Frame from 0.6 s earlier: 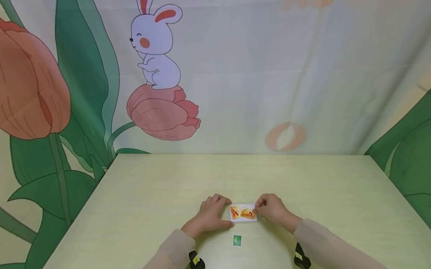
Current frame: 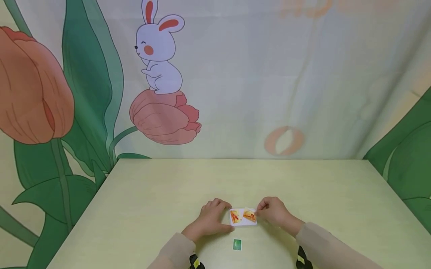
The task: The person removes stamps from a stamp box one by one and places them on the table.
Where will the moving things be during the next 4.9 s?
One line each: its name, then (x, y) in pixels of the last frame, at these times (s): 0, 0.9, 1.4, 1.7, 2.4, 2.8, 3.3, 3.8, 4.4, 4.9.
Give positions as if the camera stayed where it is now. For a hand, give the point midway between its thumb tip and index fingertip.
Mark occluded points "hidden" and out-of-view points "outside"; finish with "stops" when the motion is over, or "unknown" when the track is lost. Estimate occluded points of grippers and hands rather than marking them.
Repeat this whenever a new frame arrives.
orange stamp with dark red figure: (250, 216) (250, 220) (253, 232) (253, 239) (253, 245) stops
right hand: (248, 204) (248, 207) (249, 216) (249, 221) (249, 227) (249, 227) (249, 228) (249, 228) (248, 227) (245, 222)

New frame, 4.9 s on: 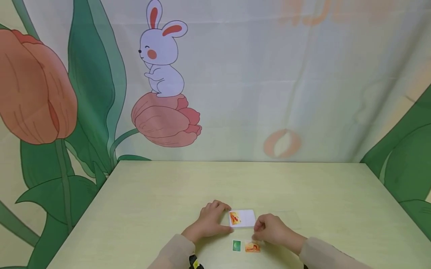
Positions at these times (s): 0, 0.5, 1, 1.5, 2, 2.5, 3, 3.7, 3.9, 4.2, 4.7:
right hand: (245, 224) (241, 219) (235, 214) (233, 209) (231, 207) stops

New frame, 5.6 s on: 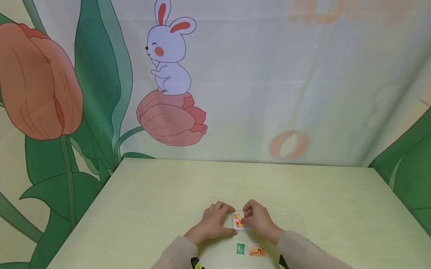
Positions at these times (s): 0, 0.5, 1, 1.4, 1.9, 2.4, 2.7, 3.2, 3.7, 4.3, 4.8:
orange stamp with red diagonal streaks: (239, 220) (239, 221) (244, 220) (247, 220) (250, 220) (257, 226) (262, 232) (271, 234) (277, 245) (278, 247) (276, 250)
right hand: (235, 206) (236, 207) (240, 206) (242, 208) (245, 209) (251, 213) (256, 217) (264, 219) (268, 227) stops

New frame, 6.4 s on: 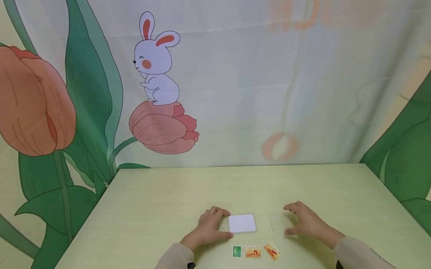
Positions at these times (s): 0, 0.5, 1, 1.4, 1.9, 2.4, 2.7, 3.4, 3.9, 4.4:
clear plastic box lid: (284, 223) (284, 222) (284, 221) (283, 222) (282, 223) (279, 222) (278, 222) (268, 222) (258, 221) (250, 221)
right hand: (272, 211) (271, 212) (271, 213) (271, 214) (270, 215) (267, 213) (266, 213) (258, 211) (250, 211) (242, 211)

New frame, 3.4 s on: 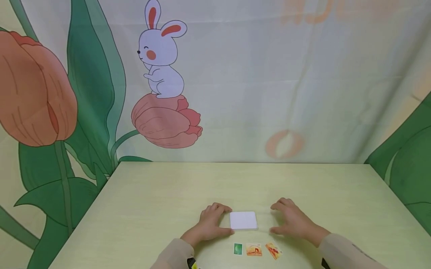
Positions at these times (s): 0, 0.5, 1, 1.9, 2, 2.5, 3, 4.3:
clear plastic box lid: (271, 220) (261, 220) (253, 219) (245, 221) stops
right hand: (260, 210) (252, 209) (244, 209) (238, 211) (237, 211) (235, 211) stops

